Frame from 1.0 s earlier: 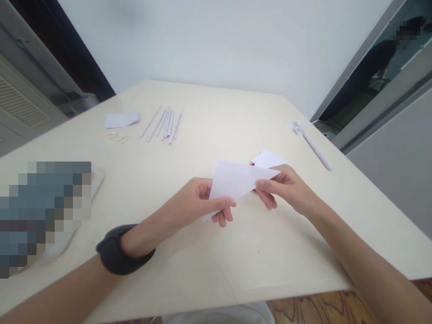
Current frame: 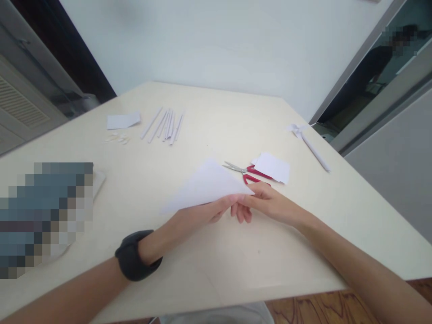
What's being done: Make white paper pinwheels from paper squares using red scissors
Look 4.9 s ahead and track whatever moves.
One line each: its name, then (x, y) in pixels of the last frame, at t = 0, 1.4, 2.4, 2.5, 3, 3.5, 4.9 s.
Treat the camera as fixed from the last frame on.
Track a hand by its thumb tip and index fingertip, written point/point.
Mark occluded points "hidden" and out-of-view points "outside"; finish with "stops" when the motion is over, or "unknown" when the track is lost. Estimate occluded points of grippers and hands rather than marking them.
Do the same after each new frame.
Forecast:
creased white paper square: (208, 185) (207, 181) (207, 166) (207, 166) (185, 159) (172, 166) (179, 165)
red-handled scissors: (250, 172) (251, 182) (249, 188) (249, 188) (246, 192) (245, 203) (244, 202)
left hand: (237, 195)/(218, 215) (229, 208)/(213, 222) (230, 204)/(227, 221) (230, 203)/(227, 220) (218, 188)/(217, 210) (214, 187)/(215, 205) (215, 181)/(216, 202)
right hand: (237, 200)/(236, 218) (245, 201)/(234, 161) (236, 204)/(233, 185) (236, 203)/(233, 185) (236, 194)/(233, 198) (236, 206)/(228, 208) (228, 206)/(230, 208)

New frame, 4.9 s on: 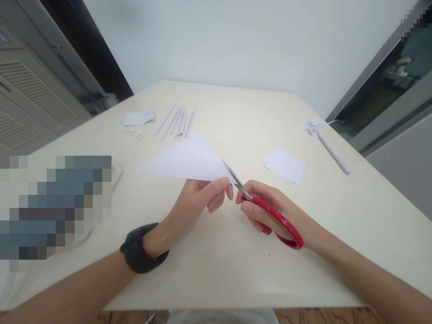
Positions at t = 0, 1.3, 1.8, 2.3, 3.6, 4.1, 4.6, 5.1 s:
creased white paper square: (191, 162) (196, 163) (200, 172) (202, 173) (206, 174) stops
left hand: (226, 180)/(227, 201) (227, 178)/(221, 201) (228, 182)/(209, 205) (230, 182)/(209, 205) (234, 187)/(212, 210) stops
right hand: (239, 206)/(241, 208) (242, 203)/(245, 211) (243, 205)/(253, 212) (241, 208)/(253, 212) (242, 209)/(253, 209) (239, 209)/(252, 209) (241, 209)/(252, 212) (241, 209)/(253, 213)

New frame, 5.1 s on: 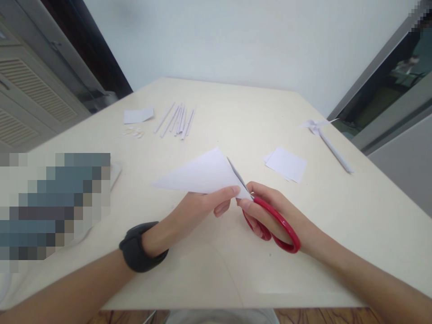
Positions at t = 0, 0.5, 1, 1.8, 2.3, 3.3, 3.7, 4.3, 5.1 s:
creased white paper square: (207, 175) (209, 168) (215, 175) (216, 175) (215, 175) (221, 182) (221, 182) (221, 182) (238, 206)
red-handled scissors: (259, 202) (261, 200) (263, 198) (261, 198) (261, 198) (262, 198) (261, 197) (262, 200) (271, 178)
left hand: (237, 187)/(214, 211) (228, 174)/(210, 192) (233, 180)/(213, 201) (234, 181)/(214, 201) (234, 182)/(212, 201) (238, 187)/(216, 207) (238, 187)/(216, 207) (239, 187)/(218, 206) (227, 190)/(250, 180)
right hand: (242, 208)/(254, 213) (244, 204)/(253, 210) (246, 203)/(257, 210) (245, 200)/(254, 212) (247, 198)/(254, 211) (245, 200)/(256, 210) (245, 200)/(252, 211) (249, 203)/(262, 218) (261, 183)/(258, 179)

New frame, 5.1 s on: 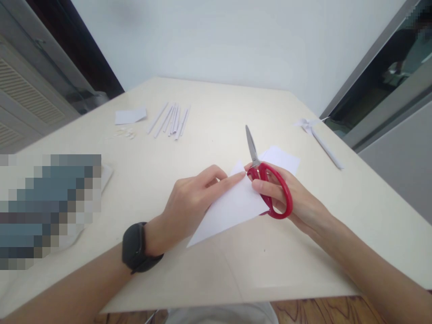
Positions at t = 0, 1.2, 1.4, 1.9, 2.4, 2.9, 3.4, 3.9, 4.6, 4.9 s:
creased white paper square: (232, 203) (235, 190) (238, 193) (248, 180) (245, 182) (236, 227) (229, 239) (218, 237) (224, 245) (226, 246)
red-handled scissors: (263, 175) (260, 177) (263, 174) (274, 163) (268, 169) (266, 169) (254, 181) (251, 187) stops
left hand: (220, 188)/(243, 178) (243, 195)/(247, 192) (247, 208)/(251, 201) (246, 211)/(247, 213) (241, 205)/(248, 209) (237, 192)/(248, 174) (243, 199)/(243, 212) (243, 202)/(242, 219) (243, 202)/(241, 216) (246, 204)/(245, 217)
right hand: (253, 180)/(250, 176) (251, 194)/(251, 175) (254, 186)/(252, 171) (263, 174)/(263, 161) (259, 183)/(256, 168) (257, 176)/(254, 167) (249, 197)/(246, 179) (241, 200)/(241, 182) stops

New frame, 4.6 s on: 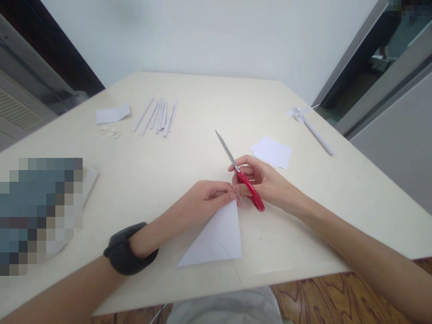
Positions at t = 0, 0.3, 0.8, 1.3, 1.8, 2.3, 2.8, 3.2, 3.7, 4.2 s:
creased white paper square: (219, 238) (221, 238) (220, 224) (220, 224) (222, 227) (220, 226) (224, 220) (229, 216) (234, 210) (235, 205)
red-handled scissors: (243, 178) (242, 179) (252, 164) (244, 175) (242, 177) (245, 171) (251, 166) (254, 163) (258, 158) (254, 161)
left hand: (236, 194)/(235, 208) (239, 196)/(239, 209) (236, 193)/(236, 209) (238, 192)/(228, 210) (238, 195)/(220, 208) (237, 195)/(222, 209) (237, 192)/(223, 208) (236, 191)/(225, 207) (236, 193)/(222, 208) (232, 190)/(217, 204)
right hand: (235, 191)/(232, 173) (236, 191)/(232, 174) (245, 173)/(243, 160) (239, 188)/(234, 172) (239, 188)/(232, 173) (237, 181)/(237, 169) (243, 177)/(241, 164) (248, 174)/(244, 162) (252, 169)/(249, 156) (245, 170)/(244, 159)

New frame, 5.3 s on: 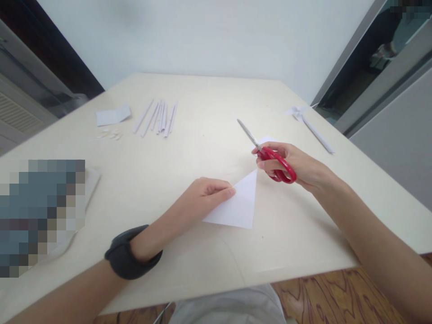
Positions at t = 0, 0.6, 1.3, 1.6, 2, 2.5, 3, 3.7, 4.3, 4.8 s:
creased white paper square: (238, 205) (232, 186) (234, 184) (240, 177) (238, 177) (239, 169) (235, 169) (228, 164) (230, 169) (239, 179)
red-handled scissors: (266, 155) (257, 159) (254, 160) (258, 155) (257, 156) (260, 154) (259, 155) (261, 153) (260, 157) (263, 163)
left hand: (236, 190)/(223, 207) (232, 178)/(238, 186) (240, 191)/(244, 180) (241, 192)/(237, 173) (243, 195)/(239, 171) (238, 177)/(238, 169) (232, 172)/(233, 183) (228, 172)/(227, 190) (233, 181)/(227, 196) (238, 188)/(231, 189)
right hand: (261, 165)/(257, 158) (249, 169)/(247, 159) (248, 172)/(246, 159) (253, 166)/(252, 156) (253, 165)/(254, 157) (254, 165)/(252, 153) (252, 168)/(251, 153) (255, 164)/(254, 151) (259, 163)/(257, 150) (257, 172)/(247, 170)

